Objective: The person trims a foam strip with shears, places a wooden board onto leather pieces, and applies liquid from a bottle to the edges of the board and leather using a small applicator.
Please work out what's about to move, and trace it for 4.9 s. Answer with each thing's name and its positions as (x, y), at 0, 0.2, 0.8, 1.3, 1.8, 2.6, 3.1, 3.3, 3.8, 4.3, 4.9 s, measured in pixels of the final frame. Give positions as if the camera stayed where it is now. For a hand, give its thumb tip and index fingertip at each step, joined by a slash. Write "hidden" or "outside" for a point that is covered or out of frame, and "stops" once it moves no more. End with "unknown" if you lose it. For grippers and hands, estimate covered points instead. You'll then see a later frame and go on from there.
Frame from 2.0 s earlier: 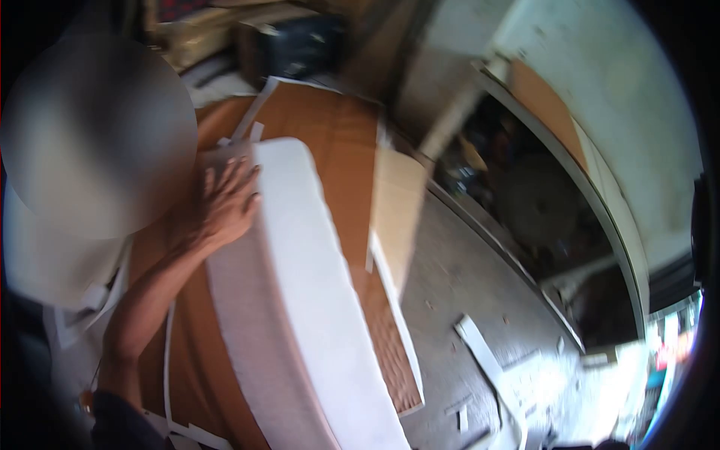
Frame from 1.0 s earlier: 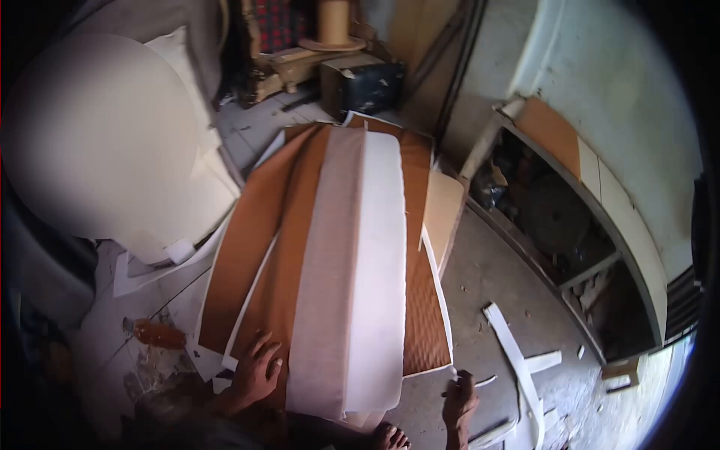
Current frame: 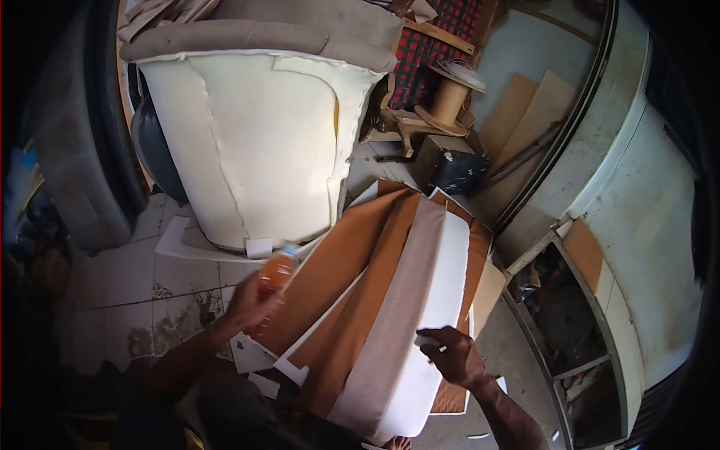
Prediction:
plastic bottle of amber glue: (273, 279) (346, 311) (375, 343) (321, 346) (279, 375) (312, 379) (297, 388) (298, 391) (299, 394) (303, 395) (306, 388)
small foam applicator: (424, 340) (412, 307) (385, 331) (386, 303) (407, 257) (395, 283) (394, 290) (389, 299) (385, 311) (371, 341) (335, 372)
left hand: (279, 292)/(274, 283) (332, 326)/(318, 309) (351, 368)/(330, 355) (312, 374)/(289, 365) (282, 402)/(262, 387) (300, 412)/(290, 389) (290, 419)/(278, 397) (290, 423)/(277, 401) (292, 424)/(281, 401) (299, 423)/(285, 404) (305, 413)/(286, 400)
right hand: (423, 348)/(423, 333) (413, 316)/(412, 301) (393, 335)/(386, 328) (398, 301)/(391, 298) (412, 259)/(410, 253) (399, 283)/(396, 279) (399, 293)/(397, 288) (394, 300)/(390, 294) (387, 317)/(384, 312) (375, 348)/(372, 341) (341, 374)/(339, 368)

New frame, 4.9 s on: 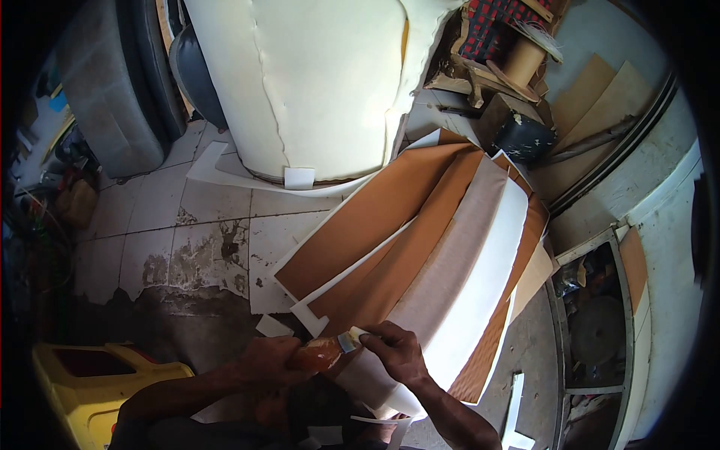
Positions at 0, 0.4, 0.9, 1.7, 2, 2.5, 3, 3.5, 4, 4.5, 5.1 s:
plastic bottle of amber glue: (318, 354) (308, 349) (301, 349) (307, 357) (309, 357) (312, 366) (317, 369) (307, 358) (281, 333) (292, 355) (282, 352)
small foam applicator: (358, 334) (354, 351) (375, 338) (352, 366) (336, 379) (360, 354) (351, 358) (480, 327) (366, 386) (498, 260) (497, 237)
brown leather cover with grey backing: (419, 279) (419, 279) (419, 279) (419, 279) (419, 279) (419, 279) (419, 279) (419, 279) (376, 265) (365, 269) (365, 269)
foam-padded wooden board: (470, 304) (470, 304) (470, 304) (470, 304) (470, 304) (470, 304) (470, 304) (470, 304) (413, 325) (383, 333) (383, 333)
left hand: (312, 377)/(293, 357) (307, 371)/(288, 355) (299, 372)/(282, 355) (306, 381)/(288, 359) (308, 381)/(292, 359) (309, 384)/(294, 367) (312, 386)/(298, 369) (312, 378)/(300, 361) (289, 360)/(281, 339) (303, 371)/(300, 362) (294, 370)/(290, 347)
right hand: (365, 338)/(363, 330) (372, 339)/(365, 333) (383, 339)/(380, 331) (355, 380)/(354, 369) (344, 394)/(341, 383) (365, 361)/(365, 352) (358, 367)/(354, 358) (480, 328)/(478, 325) (376, 386)/(373, 380) (497, 258)/(497, 257) (499, 237)/(500, 236)

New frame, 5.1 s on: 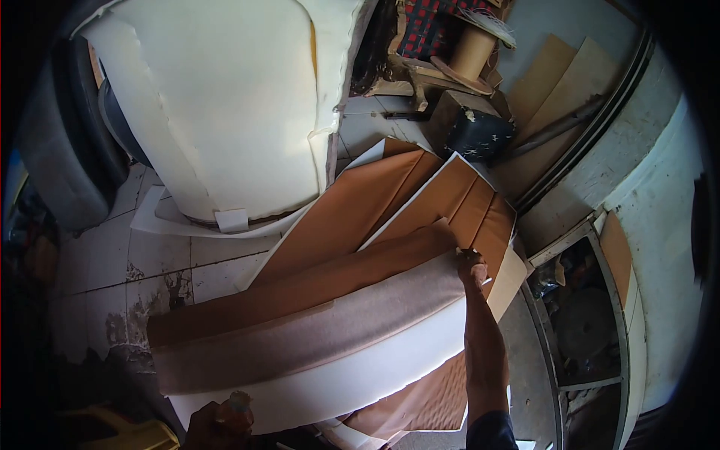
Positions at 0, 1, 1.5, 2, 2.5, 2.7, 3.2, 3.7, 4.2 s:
plastic bottle of amber glue: (233, 416) (251, 408) (259, 409) (239, 409) (239, 410) (237, 409) (238, 414) (244, 419) (242, 412)
small foam applicator: (459, 252) (297, 364) (279, 383) (453, 251) (394, 281) (427, 269) (387, 285) (328, 307) (270, 356)
right hand: (461, 252)/(462, 250) (309, 367)/(307, 356) (287, 389)/(283, 381) (452, 253)/(452, 256) (402, 279)/(405, 278) (422, 271)/(425, 272) (382, 290)/(386, 288) (336, 313)/(338, 309) (278, 359)/(278, 350)

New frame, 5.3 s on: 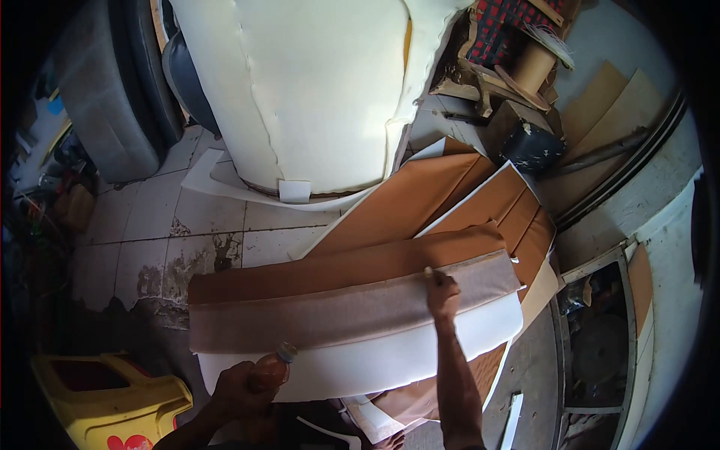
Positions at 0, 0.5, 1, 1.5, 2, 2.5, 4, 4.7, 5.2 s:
plastic bottle of amber glue: (270, 370) (269, 373) (271, 376) (282, 374) (277, 373) (278, 373) (268, 384) (257, 385) (262, 386)
small foam applicator: (429, 271) (439, 267) (456, 264) (471, 255) (501, 252) (501, 253) (370, 274) (392, 280) (376, 288)
left hand: (276, 392)/(258, 381) (277, 393)/(262, 380) (272, 395)/(264, 380) (287, 395)/(282, 377) (280, 388)/(276, 374) (281, 389)/(277, 373) (272, 406)/(259, 385) (262, 408)/(247, 388) (267, 407)/(254, 388)
right hand: (427, 271)/(429, 273) (438, 268)/(441, 268) (457, 264)/(458, 263) (478, 254)/(478, 251) (503, 249)/(504, 251) (504, 260)/(506, 255) (372, 280)/(373, 276) (400, 285)/(401, 283) (388, 288)/(389, 287)

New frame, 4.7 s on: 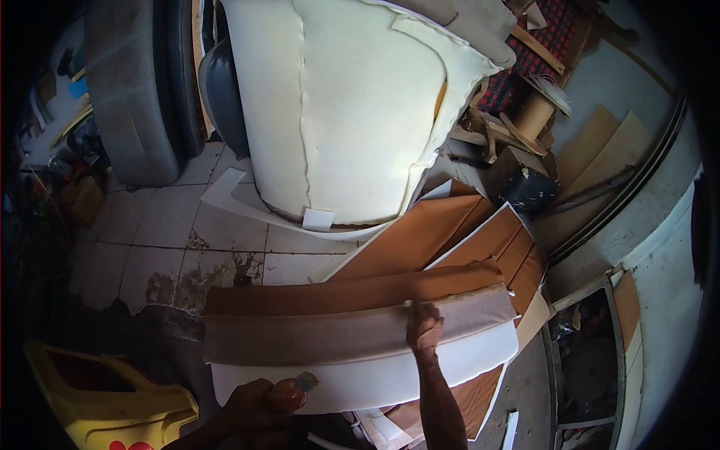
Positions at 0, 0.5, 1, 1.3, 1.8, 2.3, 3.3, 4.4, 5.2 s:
plastic bottle of amber glue: (286, 395) (291, 396) (304, 395) (307, 394) (314, 398) (402, 393) (475, 405) (517, 419) (411, 408)
small foam applicator: (408, 304) (396, 310) (381, 346) (451, 384) (393, 390) (382, 414) (461, 413) (507, 421) (396, 436)
brown leather cover with grey backing: (362, 314) (362, 314) (362, 314) (362, 314) (362, 314) (366, 314) (377, 335) (468, 285) (476, 383)
foam-padded wooden board: (371, 382) (371, 382) (371, 382) (371, 382) (371, 382) (371, 382) hidden (435, 243) (409, 318)
left hand: (292, 417)/(274, 398) (298, 416)/(282, 398) (313, 416)/(295, 395) (315, 414)/(300, 393) (328, 415)/(311, 394) (362, 356)/(362, 346) (342, 365)/(337, 359) (373, 334)/(387, 318) (392, 444)/(400, 416)
right hand: (415, 308)/(416, 307) (406, 311)/(407, 310) (392, 350)/(392, 345) (449, 383)/(449, 380) (398, 391)/(395, 386) (388, 420)/(389, 410) (464, 419)/(466, 410) (512, 427)/(508, 422) (412, 433)/(406, 426)

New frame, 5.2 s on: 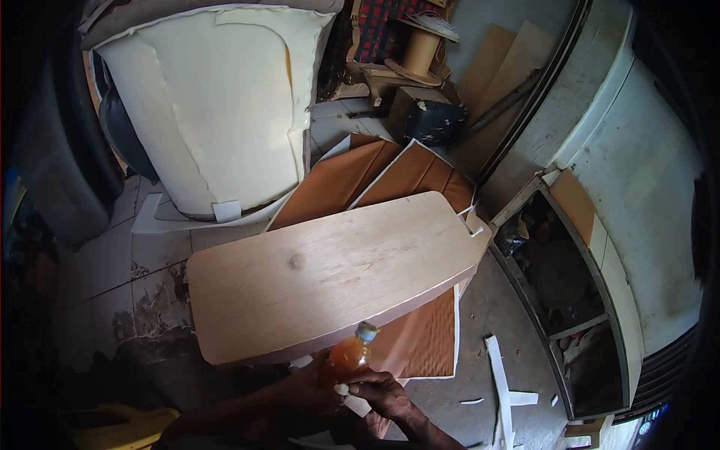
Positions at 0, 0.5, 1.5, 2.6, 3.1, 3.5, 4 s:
plastic bottle of amber glue: (347, 357) (325, 372) (301, 353) (284, 351) (277, 345) (261, 342) (271, 348)
small foam applicator: (341, 389) (359, 347) hidden hidden hidden hidden hidden
left hand: (338, 398)/(346, 369) (319, 392)/(304, 379) (297, 368)/(292, 357) (282, 368)/(276, 356) (274, 360)/(266, 354) (261, 355)/(252, 352) (272, 362)/(264, 354)
right hand: (356, 382)/(348, 376) (366, 349)/(366, 347) (431, 294)/(430, 297) (352, 333)/(352, 329) (315, 351)/(311, 338) (352, 330)/(339, 319) (374, 313)/(375, 305)

